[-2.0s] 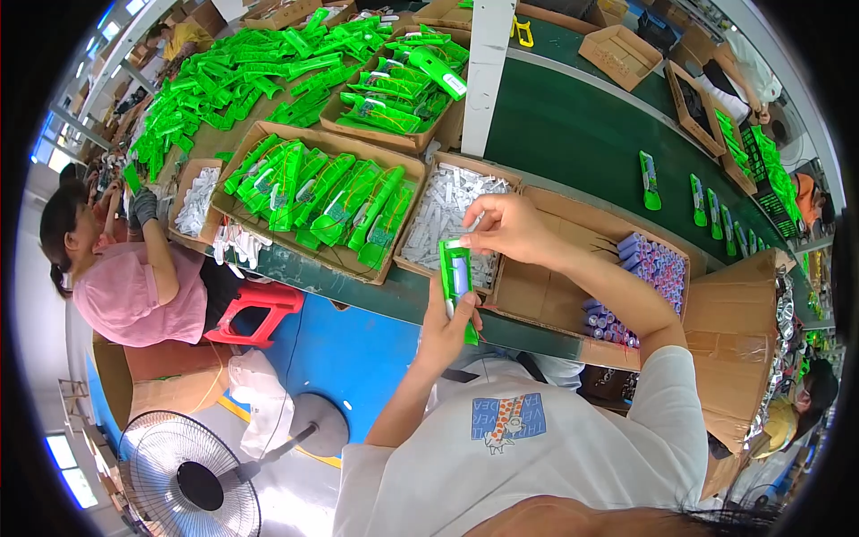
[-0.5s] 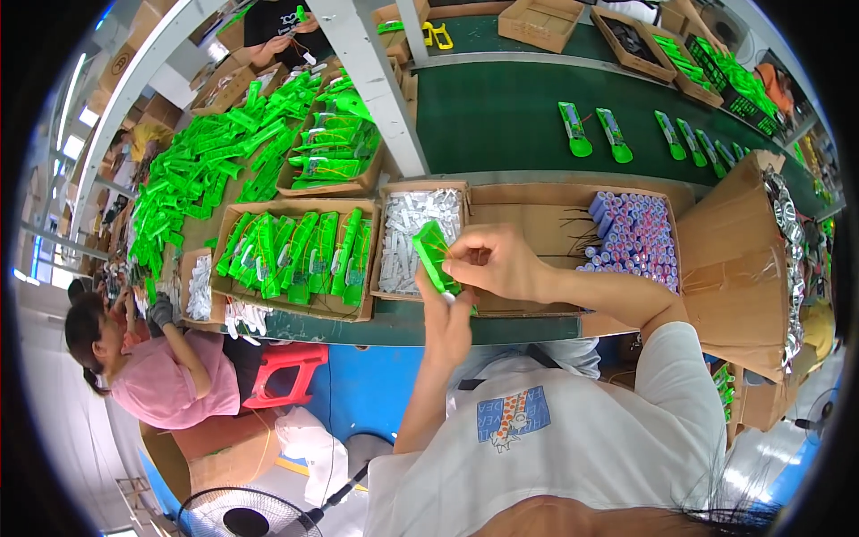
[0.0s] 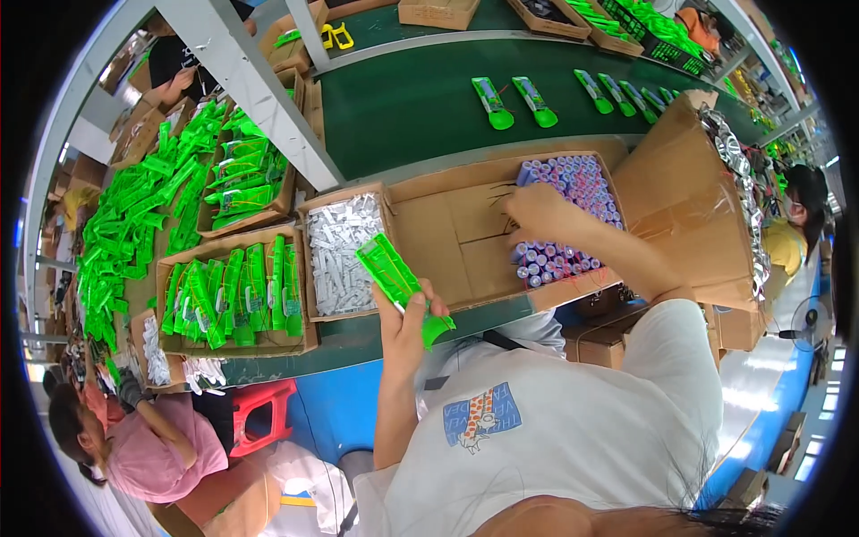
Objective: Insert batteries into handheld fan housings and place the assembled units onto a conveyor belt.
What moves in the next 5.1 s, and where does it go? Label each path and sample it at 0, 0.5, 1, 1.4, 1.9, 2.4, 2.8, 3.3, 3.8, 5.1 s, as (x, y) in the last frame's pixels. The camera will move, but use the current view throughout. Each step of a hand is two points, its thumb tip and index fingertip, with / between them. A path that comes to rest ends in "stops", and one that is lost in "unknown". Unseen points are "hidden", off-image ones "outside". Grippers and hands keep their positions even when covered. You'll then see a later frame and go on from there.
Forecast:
green fan housing: (401, 287) (420, 299) (325, 334) (348, 341) (355, 332) (362, 308) (474, 86) (477, 112) stops
green fan housing: (278, 282) (278, 282) (278, 282) (278, 282) (278, 282) (278, 282) (278, 282) (265, 271) (358, 282) (391, 273)
purple battery: hidden (408, 279) (311, 322) (337, 327) (344, 320) (359, 297) (473, 73) (474, 103) stops
small white plastic piece: hidden hidden hidden (347, 252) (347, 276) (366, 259) hidden hidden hidden hidden
left hand: (422, 293)/(407, 274) (450, 292)/(433, 267) (364, 323)/(345, 301) (385, 326)/(370, 301) (364, 312)/(382, 297) (399, 298)/(394, 280) (275, 286)/(267, 276) (268, 296)/(250, 281) (354, 265)/(363, 257) (405, 293)/(394, 267)
right hand: (507, 246)/(511, 225) (460, 292)/(426, 275) (367, 248)/(363, 246) (353, 253)/(354, 250) (356, 272)/(357, 261) (373, 251)/(384, 244) (481, 58)/(477, 56) (415, 194)/(412, 190) (411, 293)/(402, 301) (433, 301)/(435, 291)

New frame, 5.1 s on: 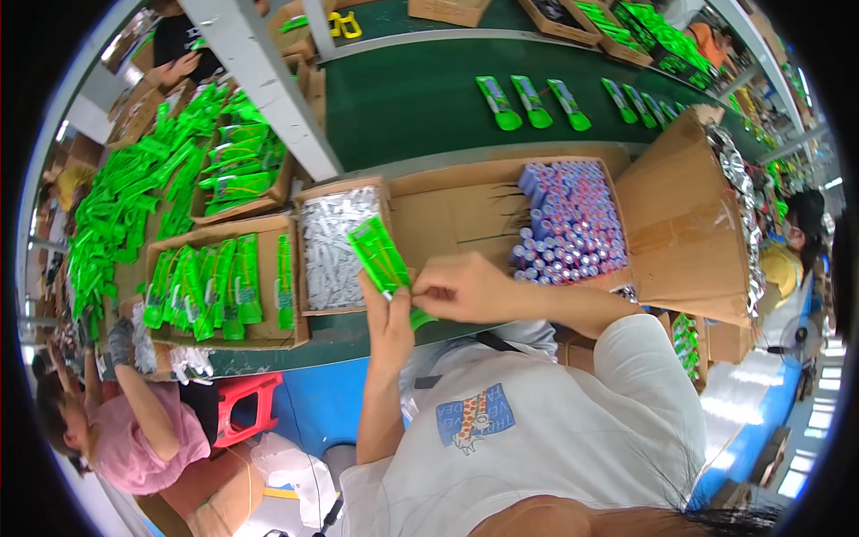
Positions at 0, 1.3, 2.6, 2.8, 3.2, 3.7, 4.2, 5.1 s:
green fan housing: (388, 268) (335, 321) (361, 316) (365, 314) (458, 82) (493, 108) stops
green fan housing: (285, 282) (285, 282) (285, 282) (285, 282) (284, 273) (328, 270) (371, 280) (416, 289)
purple battery: hidden (318, 309) (355, 301) (365, 296) (462, 68) (492, 98) stops
left hand: (400, 289)/(390, 262) (355, 323)/(338, 300) (375, 308)/(374, 296) (384, 306)/(380, 290) (296, 292)/(277, 269) (342, 274)/(336, 247) (384, 286)/(368, 265) (439, 300)/(416, 266)
right hand: (429, 299)/(431, 289) (366, 250)/(363, 248) (358, 258)/(367, 250) (358, 256)/(362, 244) (470, 51)/(466, 50) (387, 272)/(381, 282) (425, 280)/(420, 271) (430, 282)/(431, 271)

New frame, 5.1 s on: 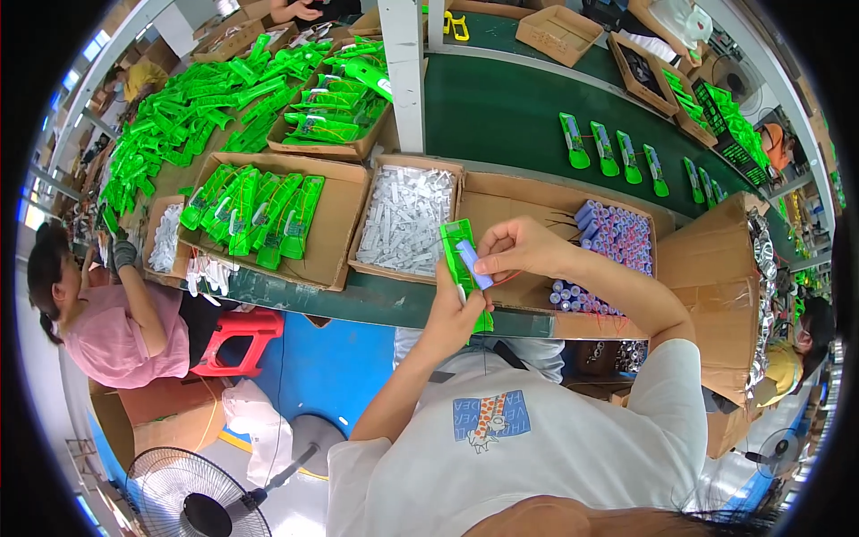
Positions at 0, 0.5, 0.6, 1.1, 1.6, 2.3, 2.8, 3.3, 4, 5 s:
green fan housing: (464, 273) (378, 276) (381, 280) (386, 279) (394, 276) (563, 136) (583, 140) stops
green fan housing: (302, 216) (302, 216) (302, 216) (302, 216) (302, 216) (310, 201) (394, 228) (429, 256) (463, 279) (390, 280)
purple battery: (474, 264) (360, 259) (365, 264) (374, 266) (386, 261) (568, 126) (583, 132) stops
purple battery: hidden hidden hidden hidden hidden hidden hidden hidden (580, 256) (381, 265)
small white plastic piece: hidden hidden hidden (410, 254) (404, 233) (567, 104) hidden hidden hidden hidden
left hand: (478, 292)/(467, 255) (385, 268)/(382, 264) (387, 270)/(385, 267) (403, 270)/(387, 256) (409, 270)/(400, 252) (301, 226)/(289, 214) (417, 244)/(394, 215) (439, 269)/(431, 239) (468, 293)/(466, 267) (402, 290)/(396, 265)
right hand: (479, 270)/(481, 262) (410, 244)/(396, 234) (413, 242)/(398, 236) (422, 255)/(426, 246) (414, 245)/(432, 245) (569, 99)/(564, 97) (442, 251)/(433, 245) (533, 252)/(535, 236) (573, 276)/(574, 265) (426, 233)/(419, 230)

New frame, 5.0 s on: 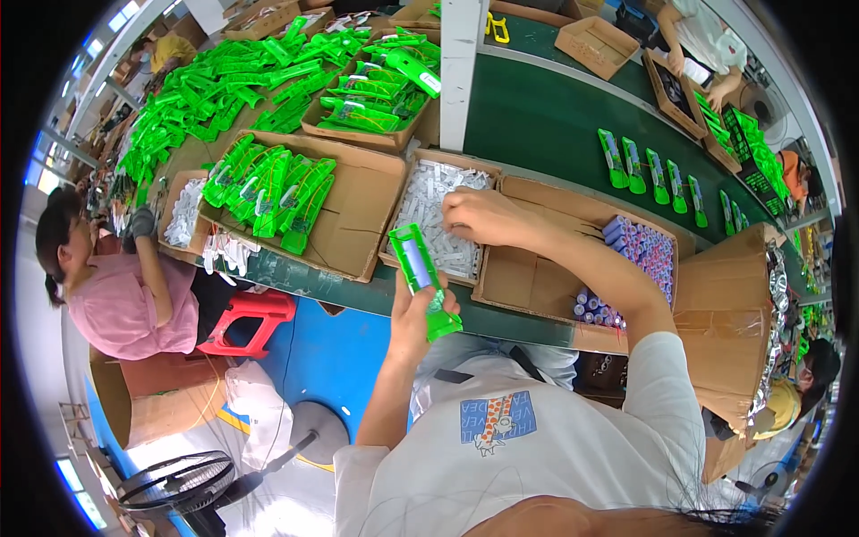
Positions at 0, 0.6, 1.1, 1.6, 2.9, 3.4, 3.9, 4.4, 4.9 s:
green fan housing: (423, 279) (454, 275) (596, 142) (612, 151) stops
green fan housing: hidden hidden hidden (436, 220) (449, 264) (428, 280) (445, 278) (445, 276) (481, 275)
purple battery: (417, 263) (454, 261) (599, 131) (611, 142) stops
purple battery: hidden hidden hidden hidden (445, 249) (421, 264) (443, 258) (445, 259) (484, 256)
small white plastic piece: hidden hidden hidden hidden hidden (430, 211) (428, 216) (436, 230) hidden
left hand: (432, 289)/(427, 264) (462, 282)/(459, 268) (274, 198)/(262, 185) (453, 234)/(446, 207) (462, 277)/(452, 247) (432, 286)/(428, 260) (449, 273)/(449, 267) (452, 275)/(449, 260) (487, 271)/(491, 262)
right hand: (458, 234)/(452, 230) (461, 227)/(454, 211) (599, 113)/(595, 110) (488, 262)/(472, 261) (479, 269)/(460, 248) (441, 216)/(436, 209) (437, 219)/(415, 207) (448, 228)/(445, 212) (482, 198)/(477, 195)

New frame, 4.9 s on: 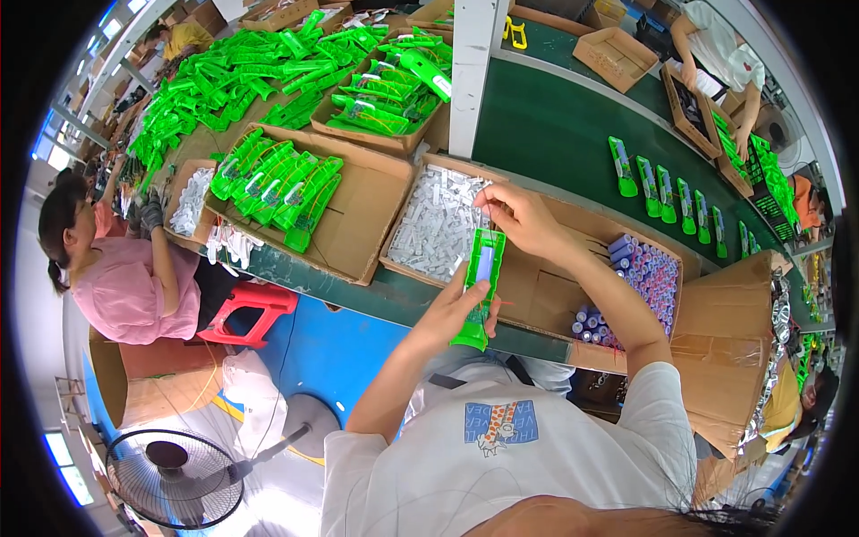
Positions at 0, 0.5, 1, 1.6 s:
green fan housing: (481, 285) (476, 331) (444, 291) (422, 293)
purple battery: (485, 266) (482, 317) (443, 271) (415, 275)
left hand: (487, 281)/(492, 272) (481, 334)/(488, 314) (449, 285)/(449, 271) (422, 287)/(425, 282)
right hand: (487, 206)/(482, 203) (454, 253)/(454, 252) (455, 230)/(455, 225) (452, 223)/(453, 221)

